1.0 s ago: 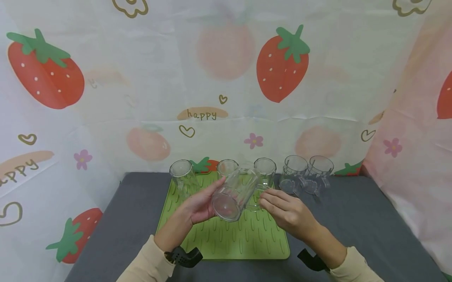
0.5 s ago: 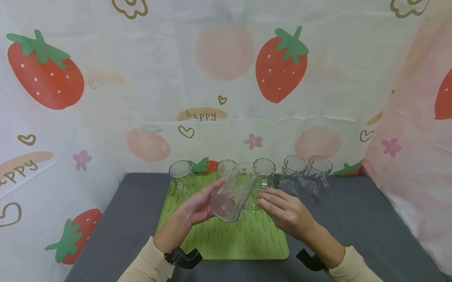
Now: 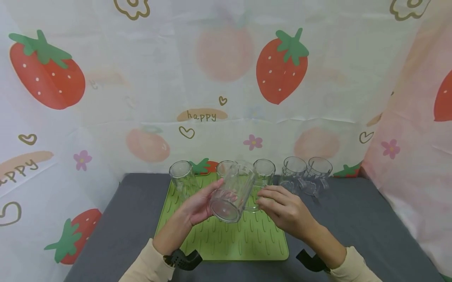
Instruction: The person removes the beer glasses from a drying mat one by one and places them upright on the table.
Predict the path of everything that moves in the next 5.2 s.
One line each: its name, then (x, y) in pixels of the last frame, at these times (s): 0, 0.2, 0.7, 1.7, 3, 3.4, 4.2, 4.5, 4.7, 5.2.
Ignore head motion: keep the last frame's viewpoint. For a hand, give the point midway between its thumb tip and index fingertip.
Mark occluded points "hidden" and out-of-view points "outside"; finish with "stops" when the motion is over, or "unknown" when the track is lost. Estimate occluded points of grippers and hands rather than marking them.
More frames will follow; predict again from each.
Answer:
clear glass beer mug: (233, 193) (232, 191) (230, 184) (231, 192) (236, 200) (236, 200) (235, 203) (237, 202) (243, 199) (260, 185)
left hand: (225, 178) (225, 178) (222, 180) (223, 184) (226, 194) (227, 195) (226, 197) (226, 198) (223, 199) (202, 203)
right hand: (253, 200) (252, 201) (254, 198) (260, 187) (257, 188) (258, 190) (257, 194) (260, 193) (265, 191) (280, 181)

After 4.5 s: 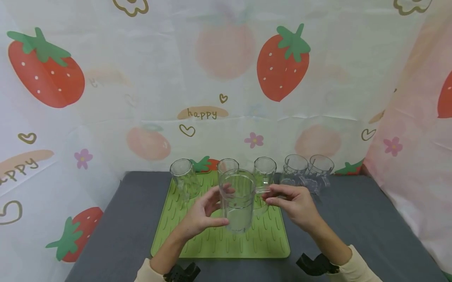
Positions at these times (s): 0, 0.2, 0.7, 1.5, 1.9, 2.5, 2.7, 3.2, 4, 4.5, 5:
clear glass beer mug: (238, 201) (244, 198) (261, 183) (300, 157) (317, 152) (333, 151) (341, 152) (352, 155) (360, 158) (347, 170) (342, 176)
left hand: (227, 196) (224, 198) (203, 202) (177, 212) (170, 217) (167, 227) (166, 229) (164, 233) stops
right hand: (261, 192) (266, 189) (281, 179) (314, 163) (328, 160) (343, 161) (347, 161) (356, 164) (363, 169) (348, 178) (342, 183)

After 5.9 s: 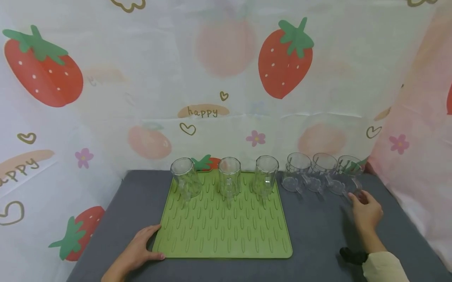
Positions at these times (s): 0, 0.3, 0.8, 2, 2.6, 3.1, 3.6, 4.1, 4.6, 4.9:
right hand: (343, 187) (340, 186) (310, 184) (261, 184) (258, 183) (260, 183) (265, 184) (272, 187) (276, 187) (277, 187)

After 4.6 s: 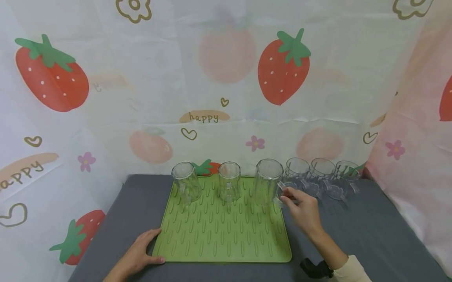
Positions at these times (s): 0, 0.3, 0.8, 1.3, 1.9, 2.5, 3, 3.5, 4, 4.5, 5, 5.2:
clear glass beer mug: (268, 183) (267, 182) (259, 182) (251, 187) (248, 188) (248, 186) (247, 182) (244, 181) (242, 183) (239, 187) (238, 190) (237, 192)
right hand: (275, 190) (276, 190) (271, 192) (264, 196) (262, 196) (262, 195) (264, 194) (262, 193) (261, 193) (259, 197) (256, 198) (255, 200)

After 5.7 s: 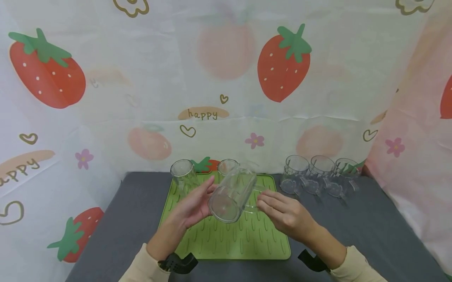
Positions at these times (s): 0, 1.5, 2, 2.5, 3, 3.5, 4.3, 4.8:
clear glass beer mug: (233, 193) (230, 197) (229, 195) (229, 196) (229, 200) (230, 202) (231, 206) (232, 206)
left hand: (219, 179) (223, 181) (223, 185) (222, 185) (221, 187) (221, 191) (223, 194) (224, 195)
right hand: (253, 200) (248, 206) (247, 207) (253, 197) (260, 188) (260, 188) (256, 192) (255, 194)

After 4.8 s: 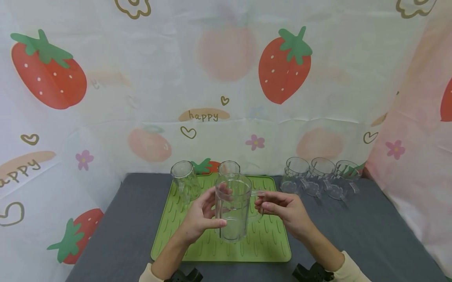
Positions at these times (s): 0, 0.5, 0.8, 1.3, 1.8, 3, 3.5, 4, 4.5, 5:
clear glass beer mug: (233, 208) (234, 207) (235, 206) (239, 204) (251, 197) (282, 191) (292, 193) (302, 198) (305, 204) (305, 207)
left hand: (225, 197) (225, 196) (226, 195) (227, 195) (218, 195) (179, 206) (173, 213) (169, 222) (168, 232) (166, 236)
right hand: (256, 195) (256, 197) (256, 196) (261, 195) (272, 192) (301, 196) (306, 200) (313, 205) (315, 210) (313, 213)

